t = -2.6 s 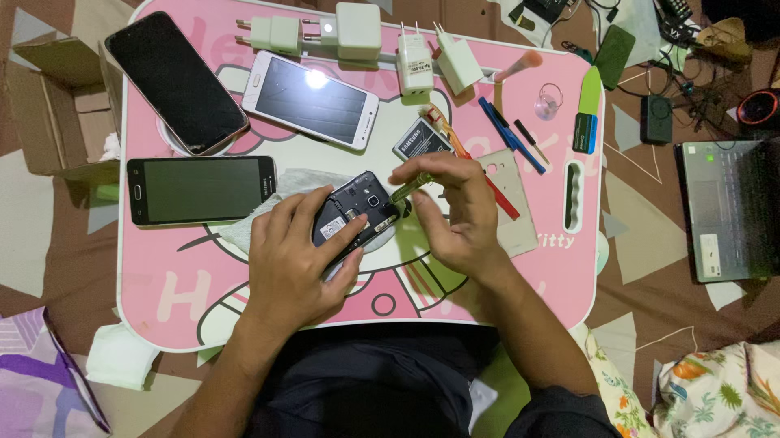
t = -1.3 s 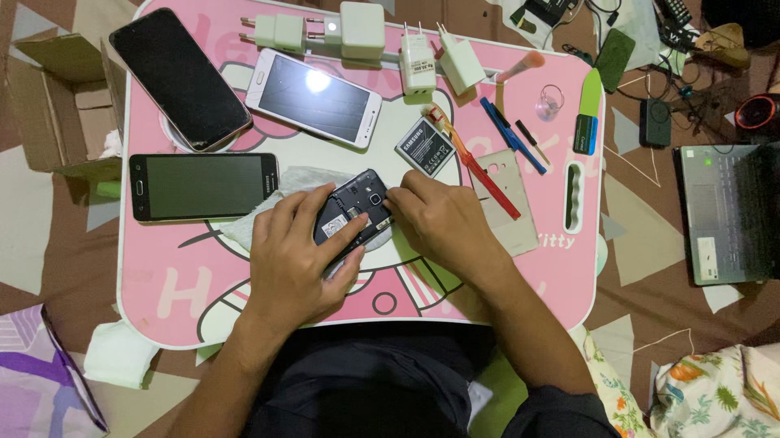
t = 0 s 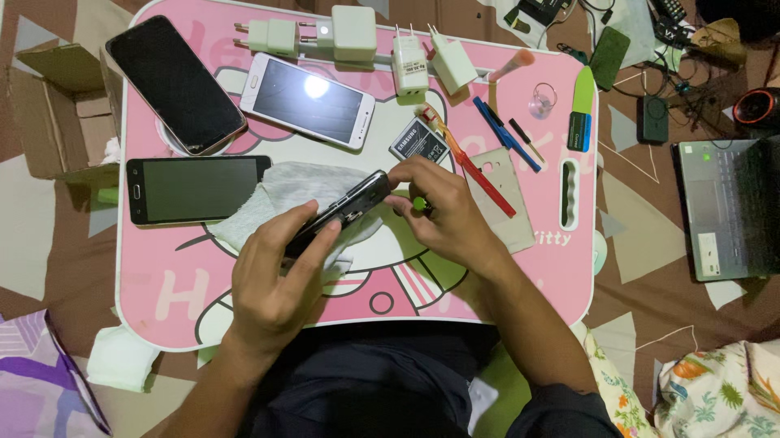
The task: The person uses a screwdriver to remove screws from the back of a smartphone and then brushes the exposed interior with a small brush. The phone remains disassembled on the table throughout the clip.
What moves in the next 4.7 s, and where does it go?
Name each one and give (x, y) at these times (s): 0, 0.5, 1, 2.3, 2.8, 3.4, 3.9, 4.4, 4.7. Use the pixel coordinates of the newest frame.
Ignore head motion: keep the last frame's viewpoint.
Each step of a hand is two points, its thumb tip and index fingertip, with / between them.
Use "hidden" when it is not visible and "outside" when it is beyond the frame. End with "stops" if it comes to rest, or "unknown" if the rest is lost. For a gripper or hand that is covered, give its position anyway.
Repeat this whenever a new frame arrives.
black smartphone without back cover: (340, 213) (317, 212) (318, 219) (318, 223) (330, 211) (327, 211) (331, 210) stops
green screwdriver: (419, 204) hidden hidden (471, 186) (431, 178) (407, 183) (424, 175) (419, 184) (416, 185)
left hand: (337, 253)/(333, 220) (319, 241)/(323, 228) (327, 252)/(326, 241) (302, 220)/(286, 200) (355, 237)/(333, 196) (357, 231)/(360, 199) (362, 232)/(358, 199) (366, 232)/(361, 208) (366, 233)/(361, 209)
right hand: (387, 202)/(388, 181) (388, 200)/(382, 171) (400, 203)/(378, 181) (451, 198)/(453, 147) (436, 167)/(449, 150) (399, 186)/(395, 170) (406, 181)/(411, 168) (399, 189)/(402, 180) (395, 191)/(399, 179)

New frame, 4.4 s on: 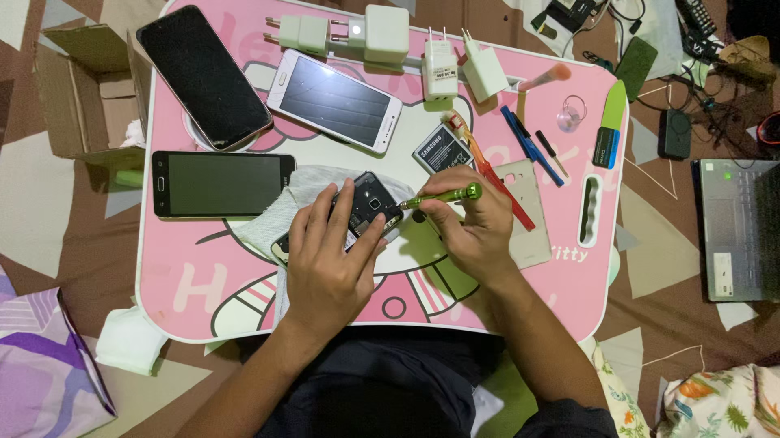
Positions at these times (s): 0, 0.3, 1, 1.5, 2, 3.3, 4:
green screwdriver: (444, 197) (440, 198) (426, 205) (416, 206) (398, 217) (419, 191) (413, 194)
right hand: (422, 201)/(426, 191) (418, 202)/(423, 191) (398, 212)/(427, 192) (390, 211)/(418, 186) (407, 215)/(446, 233) (390, 206)/(402, 188) (394, 205)/(400, 158)

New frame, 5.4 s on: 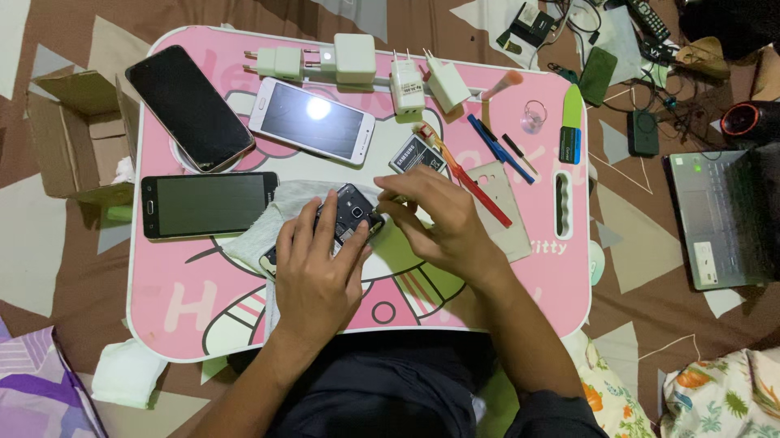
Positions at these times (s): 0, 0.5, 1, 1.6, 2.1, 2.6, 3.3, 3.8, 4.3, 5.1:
green screwdriver: (389, 202) (385, 205) (379, 209) (378, 208) (385, 205) (406, 201) (402, 202) stops
right hand: (384, 206)/(378, 177) (387, 215)/(373, 185) (379, 215)/(371, 184) (381, 210)/(378, 185) (380, 211)/(381, 184) (403, 205)/(409, 176) (398, 206)/(401, 178) (400, 206)/(401, 178) (398, 207)/(399, 180) (391, 209)/(396, 182)

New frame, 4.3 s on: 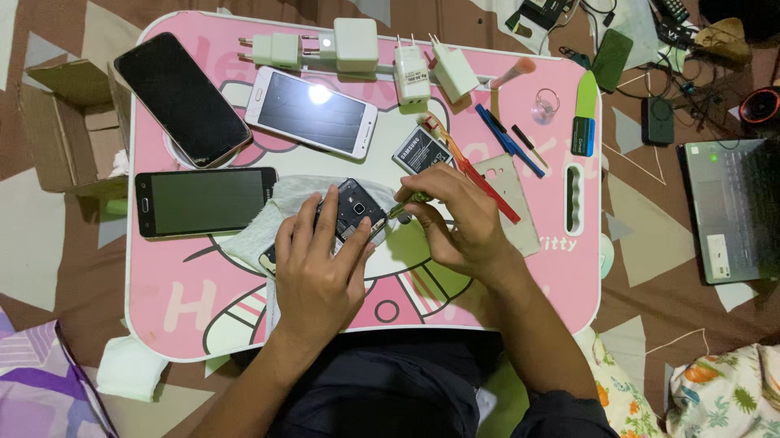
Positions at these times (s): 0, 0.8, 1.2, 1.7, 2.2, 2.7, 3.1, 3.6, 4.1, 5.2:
right hand: (403, 205)/(405, 178) (396, 207)/(402, 180) (401, 213)/(400, 192) (411, 214)/(404, 202) (411, 215)/(412, 193) (400, 215)/(418, 194) (414, 218)/(415, 199) (404, 218)/(426, 193) (410, 215)/(414, 195) (404, 217)/(422, 193)

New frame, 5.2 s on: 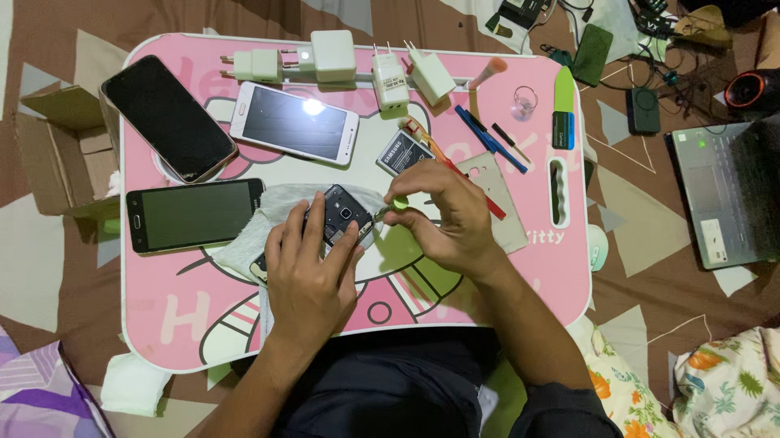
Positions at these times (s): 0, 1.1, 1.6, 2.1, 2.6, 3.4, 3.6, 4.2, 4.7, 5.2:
right hand: (384, 216)/(397, 190) (388, 208)/(389, 184) (387, 209)/(391, 189) (390, 204)/(392, 182) (389, 210)/(383, 179) (386, 211)/(392, 183) (389, 202)/(388, 178) (386, 204)/(387, 177) (389, 203)/(386, 183) (383, 215)/(386, 194)

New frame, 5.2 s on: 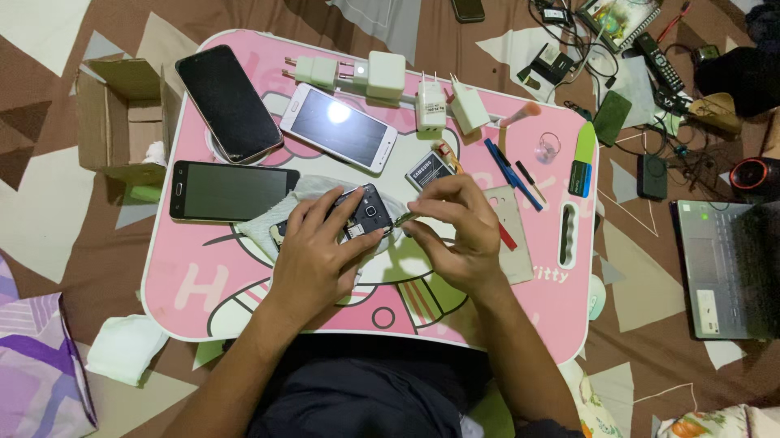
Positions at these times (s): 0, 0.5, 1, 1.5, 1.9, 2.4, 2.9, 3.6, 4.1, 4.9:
green screwdriver: (403, 219) (403, 216) (405, 214) (407, 213) (407, 212) (409, 209) (408, 209) (408, 212) (408, 211) (414, 204)
right hand: (405, 224)/(414, 204) (405, 223)/(413, 199) (409, 219)/(416, 198) (416, 210)/(418, 192) (416, 214)/(416, 188) (419, 211)/(421, 185) (414, 213)/(418, 183) (410, 213)/(417, 193) (409, 215)/(423, 188) (418, 208)/(428, 177)

